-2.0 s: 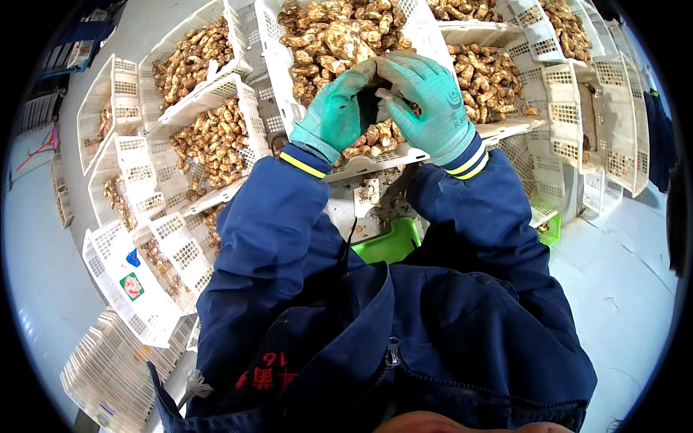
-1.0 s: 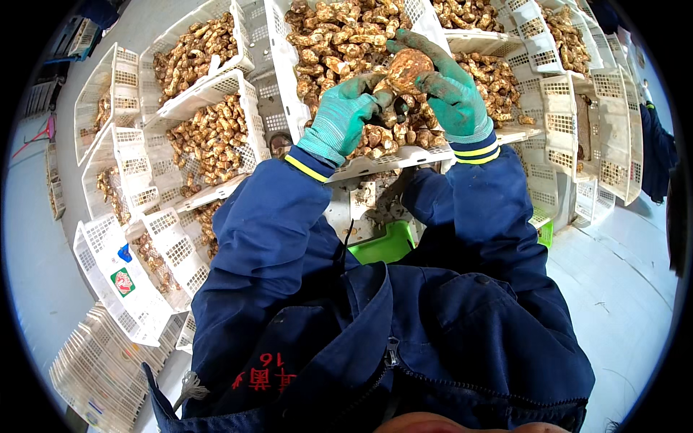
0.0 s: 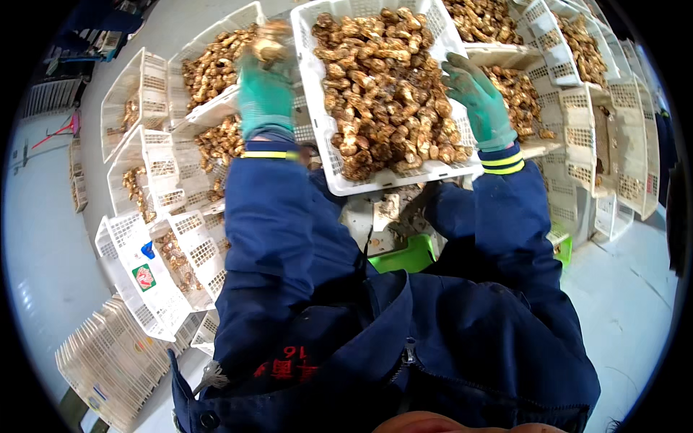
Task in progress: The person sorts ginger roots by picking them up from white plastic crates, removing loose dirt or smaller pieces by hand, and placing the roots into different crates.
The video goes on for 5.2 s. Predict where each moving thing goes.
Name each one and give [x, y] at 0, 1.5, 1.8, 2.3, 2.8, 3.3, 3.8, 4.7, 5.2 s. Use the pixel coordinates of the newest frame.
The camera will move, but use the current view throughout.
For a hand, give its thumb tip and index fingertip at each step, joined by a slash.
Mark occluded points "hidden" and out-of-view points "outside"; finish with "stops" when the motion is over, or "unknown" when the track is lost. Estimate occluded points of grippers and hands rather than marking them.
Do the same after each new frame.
long-stemmed mushroom with dark cap: hidden hidden hidden [420, 100] [429, 70] [451, 68] [448, 69] [500, 90] hidden
left hand: [276, 57]/[261, 50] [346, 54]/[366, 53] [349, 58]/[371, 59] [372, 59]/[385, 62] [423, 109]/[413, 94] [402, 88]/[395, 72] [418, 119]/[425, 109] [418, 114]/[428, 118] [419, 116]/[430, 120]
right hand: [464, 74]/[453, 58] [424, 116]/[434, 101] [416, 120]/[422, 101] [431, 105]/[435, 84] [455, 92]/[448, 71] [457, 97]/[439, 81] [442, 108]/[441, 89] [500, 77]/[495, 77] [408, 54]/[409, 36]

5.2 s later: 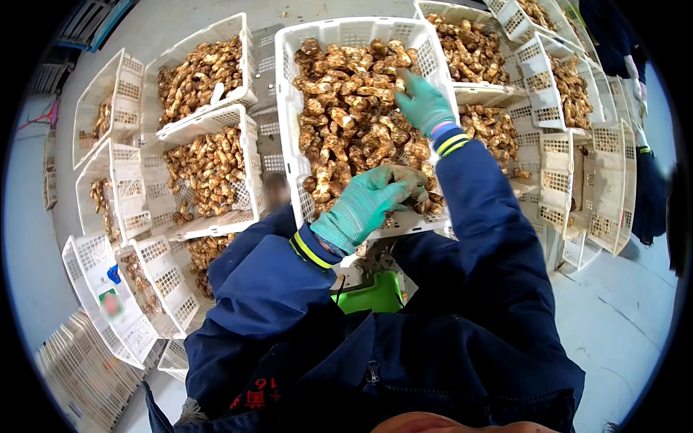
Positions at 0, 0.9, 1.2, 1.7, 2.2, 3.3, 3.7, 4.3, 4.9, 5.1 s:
small pale mushroom: hidden [408, 143] [416, 153] [365, 148] [354, 137] [359, 139] [205, 71] hidden hidden hidden
small tan mushroom: hidden hidden hidden hidden [383, 175] [382, 134] [220, 69] hidden hidden hidden
mushroom with reddish-brown cap: hidden hidden hidden hidden hidden hidden hidden [402, 86] [373, 119] [344, 132]
left hand: [412, 179]/[421, 180] [397, 158]/[399, 161] [399, 182]/[405, 169] [386, 169]/[395, 154] [368, 150]/[384, 153] [380, 149]/[377, 129] [202, 86]/[250, 79] [377, 134]/[375, 127] [382, 160]/[387, 137] [384, 160]/[393, 148]
right hand: [404, 92]/[409, 72] [434, 144]/[425, 101] [418, 94]/[420, 75] [406, 81]/[404, 74] [410, 167]/[401, 153] [397, 161]/[407, 148] [421, 87]/[426, 68] [401, 86]/[408, 83] [334, 91]/[337, 76] [360, 85]/[359, 78]

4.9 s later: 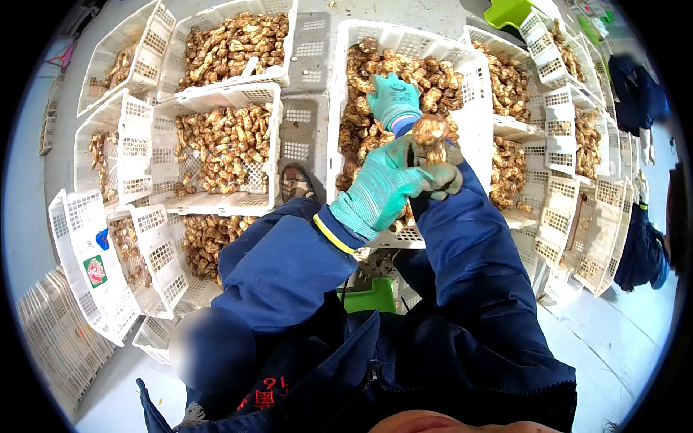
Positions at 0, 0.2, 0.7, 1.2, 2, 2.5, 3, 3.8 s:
mushroom with reddish-brown cap: [431, 135] [400, 141] [399, 128] [394, 130] [433, 180] [431, 172] [408, 141] [401, 150]
mushroom with curved pale stem: hidden [385, 93] [446, 159] [432, 118] hidden hidden hidden hidden
mushroom with mottled brown cap: hidden hidden hidden hidden hidden hidden [468, 159] [444, 160]
left hand: [435, 176]/[438, 155] [435, 175]/[443, 166] [437, 157]/[451, 138] [427, 150]/[427, 150] [459, 208]/[463, 199] [461, 201]/[461, 194] [444, 169]/[453, 168] [412, 188]/[429, 168]
right hand: [373, 94]/[377, 80] [403, 95]/[401, 88] [465, 178]/[445, 175] [428, 185]/[421, 174] [480, 97]/[479, 85] [366, 115]/[363, 93] [507, 156]/[469, 135] [472, 154]/[451, 138]

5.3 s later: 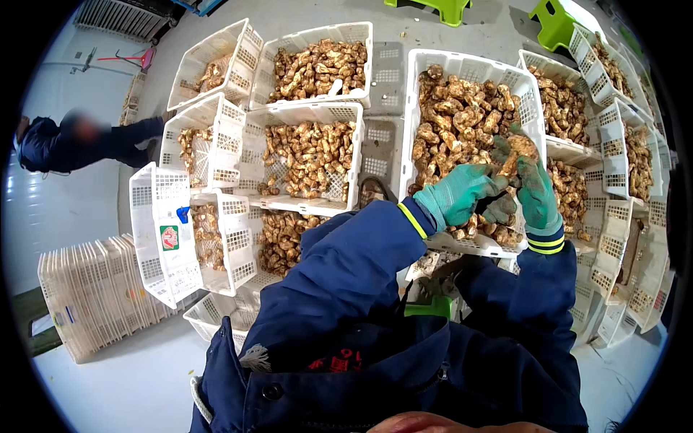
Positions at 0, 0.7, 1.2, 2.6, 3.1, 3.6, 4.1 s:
mushroom with mottled brown cap: [518, 152] [536, 182] [530, 167] [536, 177] [543, 172] [526, 175] [479, 132]
left hand: [496, 200]/[502, 181] [319, 144]/[315, 138] [339, 163]/[328, 158] [314, 89]/[313, 82] [507, 221]/[509, 226] [495, 200]/[512, 208] [463, 150]/[477, 164]
right hand: [524, 164]/[506, 140] [516, 205]/[509, 182] [515, 178]/[506, 168] [516, 198]/[507, 182] [531, 193]/[512, 174] [515, 196]/[503, 182] [505, 192]/[503, 174]

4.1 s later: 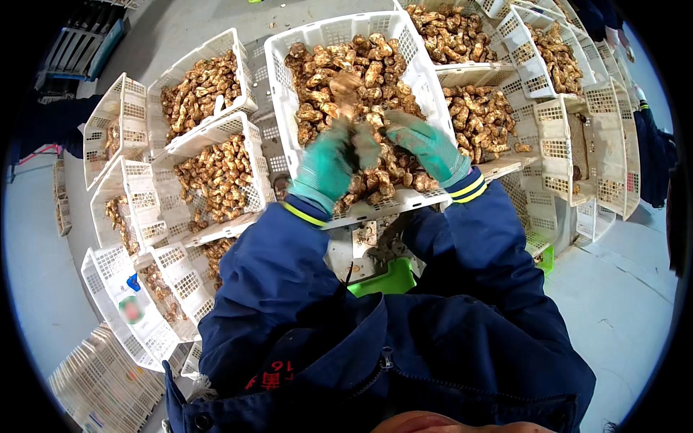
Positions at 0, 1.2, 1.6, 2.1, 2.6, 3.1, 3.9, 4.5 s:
thick tan mushroom: hidden [329, 108] [345, 107] [347, 121] [274, 91] [275, 127] [361, 128] [362, 123]
slender brown mushroom: hidden hidden hidden hidden hidden [348, 138] [389, 125] [366, 137]
left hand: [334, 119]/[355, 126] [248, 104]/[274, 95] [304, 104]/[318, 93] [365, 140]/[365, 107] [270, 102]/[275, 80] [264, 97]/[281, 82] [378, 133]/[382, 116] [334, 109]/[352, 98]
right hand: [399, 142]/[391, 124] [328, 116]/[345, 110] [374, 100]/[358, 98] [387, 131]/[360, 134] [396, 112]/[388, 116] [348, 147]/[349, 132] [406, 128]/[395, 105] [365, 151]/[380, 95]

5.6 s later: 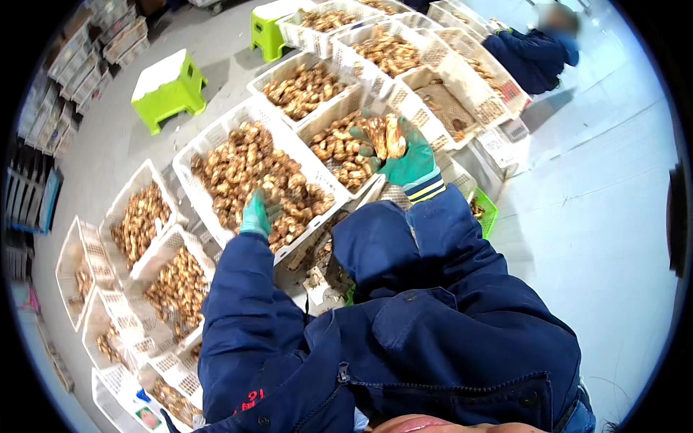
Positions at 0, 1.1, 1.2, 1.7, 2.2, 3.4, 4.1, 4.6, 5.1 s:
thick tan mushroom: [394, 136] [417, 250] [389, 233] [417, 226] [417, 226] [417, 226] [417, 226] [417, 226] hidden
slender brown mushroom: [376, 136] [420, 255] [399, 241] [415, 240] [441, 239] [441, 239] [441, 239] [441, 239] hidden
left hand: [258, 184]/[269, 190] [278, 245]/[275, 241] [269, 245]/[266, 241] [286, 235]/[284, 232] [293, 253]/[288, 243] [300, 251]/[291, 233] [300, 253]/[291, 232] [301, 255]/[290, 238] [220, 212]/[222, 205]
right hand: [402, 121]/[367, 118] [420, 234]/[416, 239] [422, 231]/[418, 234] [451, 185]/[436, 178] [283, 251]/[277, 248] [287, 249]/[283, 244] [288, 250]/[284, 245] [288, 251]/[285, 248] [348, 170]/[341, 159]

